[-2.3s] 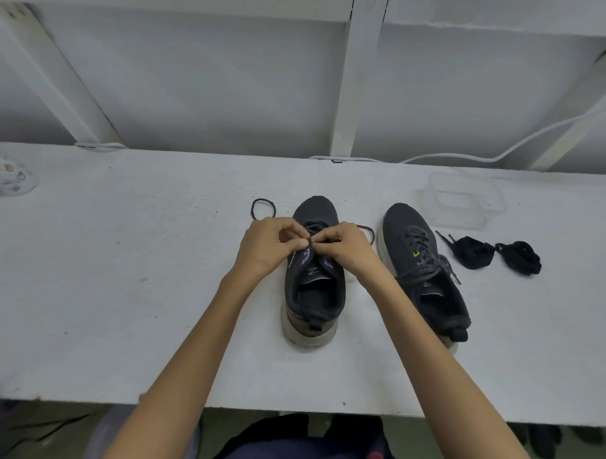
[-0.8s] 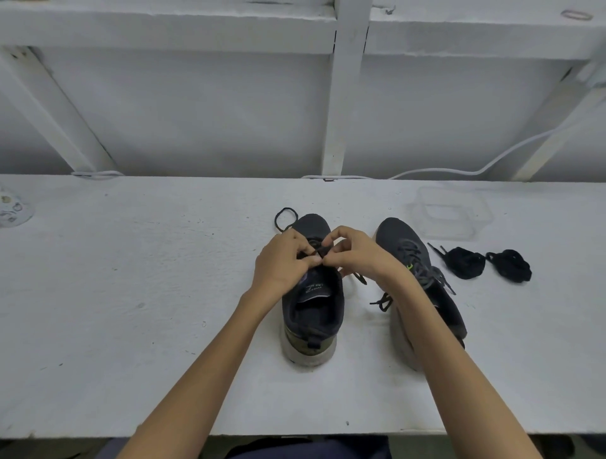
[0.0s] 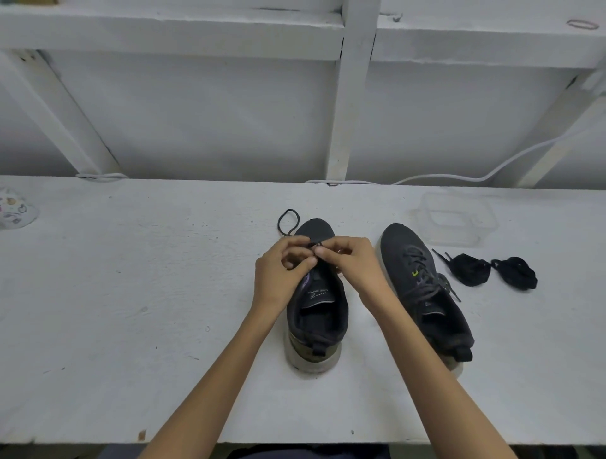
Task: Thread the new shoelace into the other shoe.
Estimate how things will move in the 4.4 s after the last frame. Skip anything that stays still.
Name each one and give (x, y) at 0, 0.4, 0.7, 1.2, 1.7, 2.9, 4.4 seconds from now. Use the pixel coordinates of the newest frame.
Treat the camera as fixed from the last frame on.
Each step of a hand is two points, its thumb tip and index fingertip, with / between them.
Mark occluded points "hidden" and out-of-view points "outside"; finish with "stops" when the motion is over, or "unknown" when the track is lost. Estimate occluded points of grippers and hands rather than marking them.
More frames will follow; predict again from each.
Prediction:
dark grey shoelace: (315, 247) (302, 234) (320, 215) (328, 248) (321, 221) (323, 211) (316, 263)
left hand: (314, 258)/(310, 238) (333, 261)/(329, 239) (330, 252)/(332, 245) (328, 244)/(329, 249) (334, 250)/(331, 244) (339, 259)/(334, 247) (227, 265)/(218, 260)
right hand: (318, 250)/(314, 250) (313, 248)/(314, 242) (319, 167)/(322, 166) (324, 238)/(336, 251) (313, 225)/(319, 222) (322, 180)/(328, 187) (383, 233)/(410, 231)

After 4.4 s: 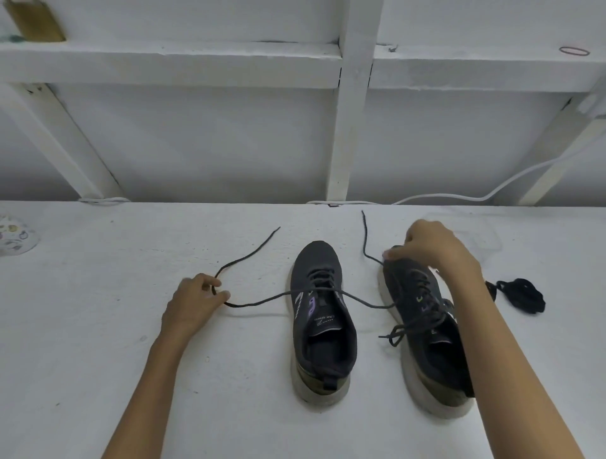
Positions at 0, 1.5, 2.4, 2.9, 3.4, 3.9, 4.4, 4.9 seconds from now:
dark grey shoelace: (318, 289) (320, 285) (321, 283) (321, 283) (320, 281) (321, 280) stops
left hand: (228, 291)/(219, 286) (297, 289)/(300, 292) (304, 295)/(302, 302) (303, 293)/(303, 299) (313, 296)/(309, 299) (309, 296)/(318, 288) (332, 299)/(328, 291) (318, 286)/(319, 286)
right hand: (386, 257)/(413, 255) (346, 297)/(343, 299) (314, 301)/(313, 298) (308, 304)/(308, 298) (310, 303)/(310, 299) (323, 295)/(318, 298) (339, 297)/(338, 286) (347, 296)/(338, 286)

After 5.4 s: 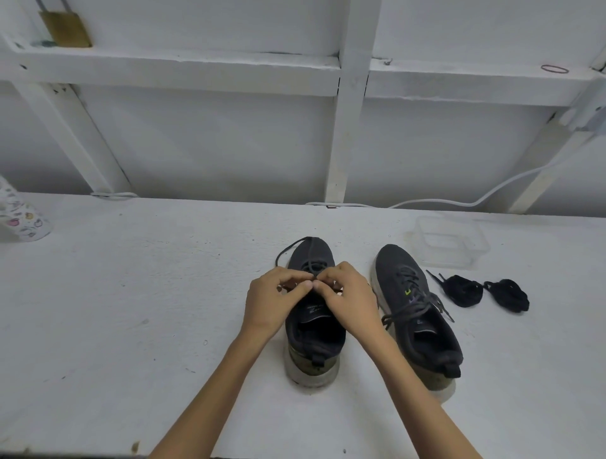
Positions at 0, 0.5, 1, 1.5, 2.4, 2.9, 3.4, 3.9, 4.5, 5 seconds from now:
dark grey shoelace: (314, 268) (314, 268) (315, 257) (322, 206) (315, 236) (317, 213) (332, 241) (330, 240) (325, 256) (318, 281)
left hand: (311, 281)/(314, 274) (312, 278)/(317, 274) (325, 272)/(331, 262) (326, 268)/(329, 266) (331, 267)/(330, 261) (327, 254)/(332, 260) (338, 268)/(330, 249) (344, 285)/(323, 261) (296, 260)/(297, 253) (236, 299)/(229, 283)
right hand: (313, 278)/(314, 283) (311, 282)/(309, 279) (319, 267)/(319, 268) (329, 144)/(334, 143) (315, 231)/(318, 238) (327, 177)/(332, 191) (317, 258)/(323, 267) (315, 247)/(318, 254) (376, 243)/(362, 217) (389, 238)/(384, 234)

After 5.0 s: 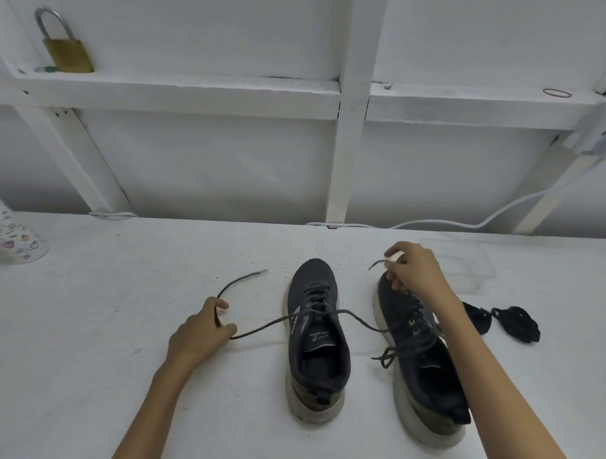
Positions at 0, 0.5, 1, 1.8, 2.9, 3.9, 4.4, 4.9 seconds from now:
left hand: (233, 327)/(226, 309) (234, 269)/(229, 250) (205, 288)/(228, 275) (280, 301)/(292, 295) (328, 331)/(332, 321) (293, 314)/(305, 312) (301, 326)/(303, 322) (300, 321)/(303, 323)
right hand: (392, 264)/(386, 259) (388, 212)/(387, 217) (366, 257)/(373, 254) (348, 322)/(349, 331) (337, 317)/(336, 323) (313, 318)/(312, 314) (312, 324)/(308, 324) (310, 325)/(306, 325)

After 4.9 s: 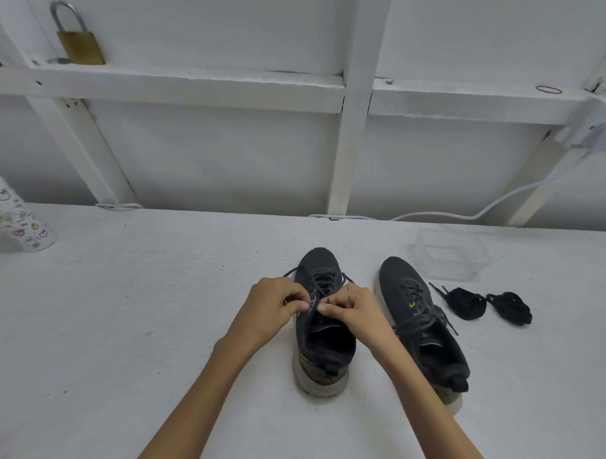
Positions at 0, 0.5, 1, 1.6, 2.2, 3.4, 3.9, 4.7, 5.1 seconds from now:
dark grey shoelace: (324, 285) (323, 284) (324, 284) (322, 282) (324, 275) (340, 271) (338, 250) (334, 233) (323, 279)
left hand: (307, 302)/(310, 304) (303, 306)/(316, 300) (324, 312)/(328, 295) (325, 297)/(326, 301) (345, 303)/(341, 276) (344, 279)/(348, 282) (350, 296)/(348, 287) (358, 304)/(339, 272) (265, 256)/(263, 255)
right hand: (317, 306)/(313, 306) (319, 310)/(314, 305) (321, 308)/(320, 309) (332, 290)/(330, 277) (333, 291)/(329, 288) (332, 266)/(333, 273) (339, 217)/(341, 222) (332, 189)/(337, 197) (367, 220)/(371, 218)

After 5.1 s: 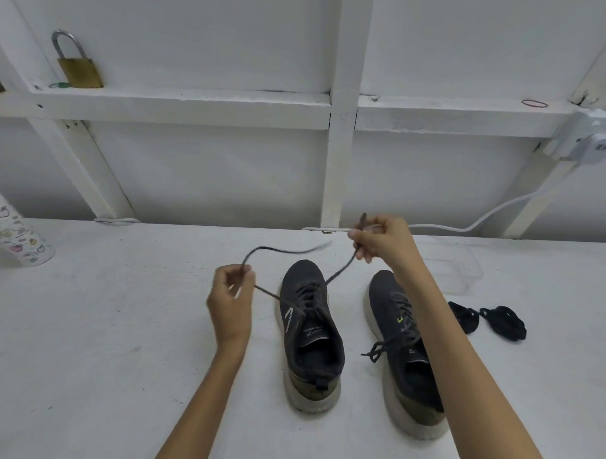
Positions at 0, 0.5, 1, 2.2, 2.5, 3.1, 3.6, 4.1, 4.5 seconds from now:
dark grey shoelace: (307, 294) (309, 301) (309, 303) stops
left hand: (250, 271)/(247, 270) (275, 292)/(288, 286) (302, 292)/(297, 292) (304, 294)/(302, 296) (288, 297)/(290, 303) (292, 296)/(292, 302) (294, 292)/(289, 291) (305, 304)/(305, 306) (290, 302)/(291, 313)
right hand: (351, 235)/(356, 232) (336, 284)/(332, 284) (315, 289)/(315, 290) (315, 293)/(313, 295) (326, 295)/(323, 299) (320, 293)/(318, 298) (326, 298)/(331, 300) (313, 299)/(313, 304) (329, 302)/(329, 310)

